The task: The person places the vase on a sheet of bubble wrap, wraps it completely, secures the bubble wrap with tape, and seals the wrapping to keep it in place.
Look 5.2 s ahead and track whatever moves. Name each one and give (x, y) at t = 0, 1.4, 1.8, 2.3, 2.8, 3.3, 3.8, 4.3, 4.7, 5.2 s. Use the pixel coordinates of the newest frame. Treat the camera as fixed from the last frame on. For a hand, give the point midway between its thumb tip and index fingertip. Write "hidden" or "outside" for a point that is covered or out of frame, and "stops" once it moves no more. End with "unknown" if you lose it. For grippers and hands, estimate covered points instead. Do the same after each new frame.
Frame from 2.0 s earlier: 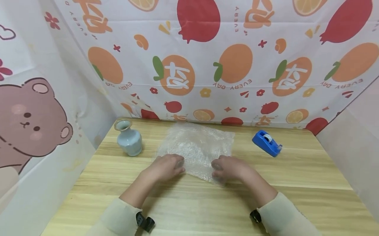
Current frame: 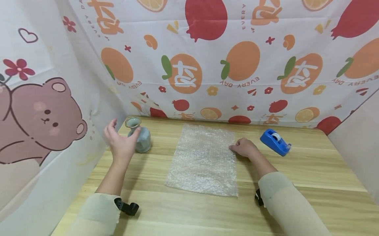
pale blue ceramic vase: (139, 137) (145, 138) (160, 138) (177, 139) (193, 144) (204, 144) (206, 148) (205, 156) (204, 160) (202, 163)
left hand: (118, 123) (130, 125) (144, 126) (162, 127) (176, 129) (175, 127) (179, 136) (180, 149) (180, 155) (177, 158)
right hand: (224, 150) (224, 149) (225, 148) (208, 135) (197, 137) (206, 139) (207, 141) (203, 150) (201, 155) (199, 158)

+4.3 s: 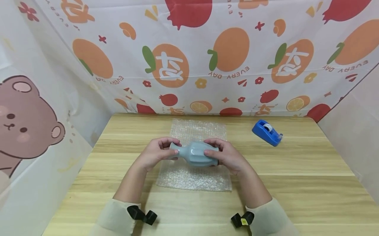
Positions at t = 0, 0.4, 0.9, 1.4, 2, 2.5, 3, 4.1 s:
pale blue ceramic vase: (195, 154) (194, 158) (193, 161) stops
left hand: (169, 148) (169, 154) (167, 157) (167, 157) (167, 155) (168, 156) (168, 156) (184, 162)
right hand: (193, 147) (192, 152) (189, 155) (189, 156) (189, 155) (189, 156) (189, 155) (199, 179)

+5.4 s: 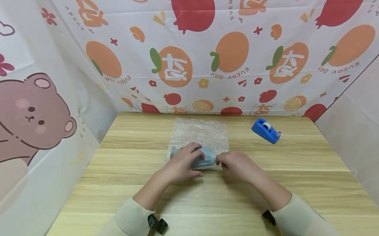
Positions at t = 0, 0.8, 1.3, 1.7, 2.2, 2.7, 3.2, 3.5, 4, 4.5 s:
left hand: (193, 168) (192, 163) (191, 162) (190, 159) (190, 155) (190, 152) (190, 149) (191, 146) (191, 139) (196, 155)
right hand: (210, 167) (208, 164) (194, 156) (193, 153) (192, 151) (193, 149) (194, 149) (191, 147) (184, 157) (185, 153)

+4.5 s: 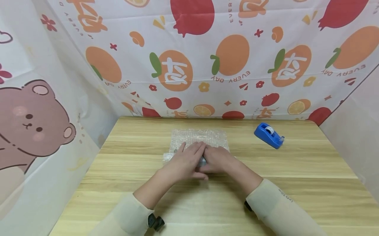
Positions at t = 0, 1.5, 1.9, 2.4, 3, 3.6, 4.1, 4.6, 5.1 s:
clear bubble wrap sheet: (199, 151) (199, 154) (199, 156) (200, 157) (198, 156) (200, 159) (201, 159) (204, 163) (205, 163)
left hand: (196, 160) (192, 167) (193, 163) (192, 166) (194, 163) (195, 163) (195, 157) (199, 164) (199, 163)
right hand: (185, 158) (185, 157) (186, 155) (193, 149) (191, 163) (193, 162) (195, 163) (196, 169) (196, 169)

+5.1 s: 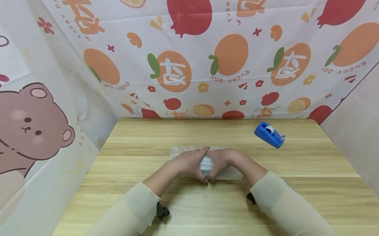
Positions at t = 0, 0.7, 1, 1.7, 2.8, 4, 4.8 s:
left hand: (199, 164) (201, 164) (201, 164) (201, 162) (203, 165) (199, 158) (199, 153)

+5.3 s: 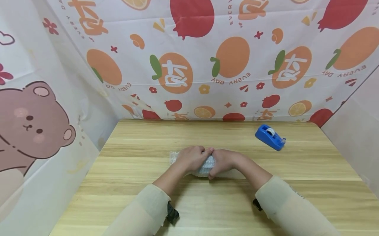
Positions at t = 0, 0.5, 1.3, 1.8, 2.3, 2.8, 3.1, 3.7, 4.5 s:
pale blue ceramic vase: (204, 165) (204, 164) (203, 162) (206, 162) (206, 162) stops
clear bubble wrap sheet: (204, 165) (204, 164) (205, 162) (207, 163) (207, 163) stops
left hand: (199, 153) (199, 151) (196, 145) (196, 146) (200, 164) (198, 164) (198, 163) (200, 161) (199, 165)
right hand: (198, 171) (196, 168) (193, 158) (194, 163) (193, 162) (195, 160) (199, 162) (201, 157) (202, 163)

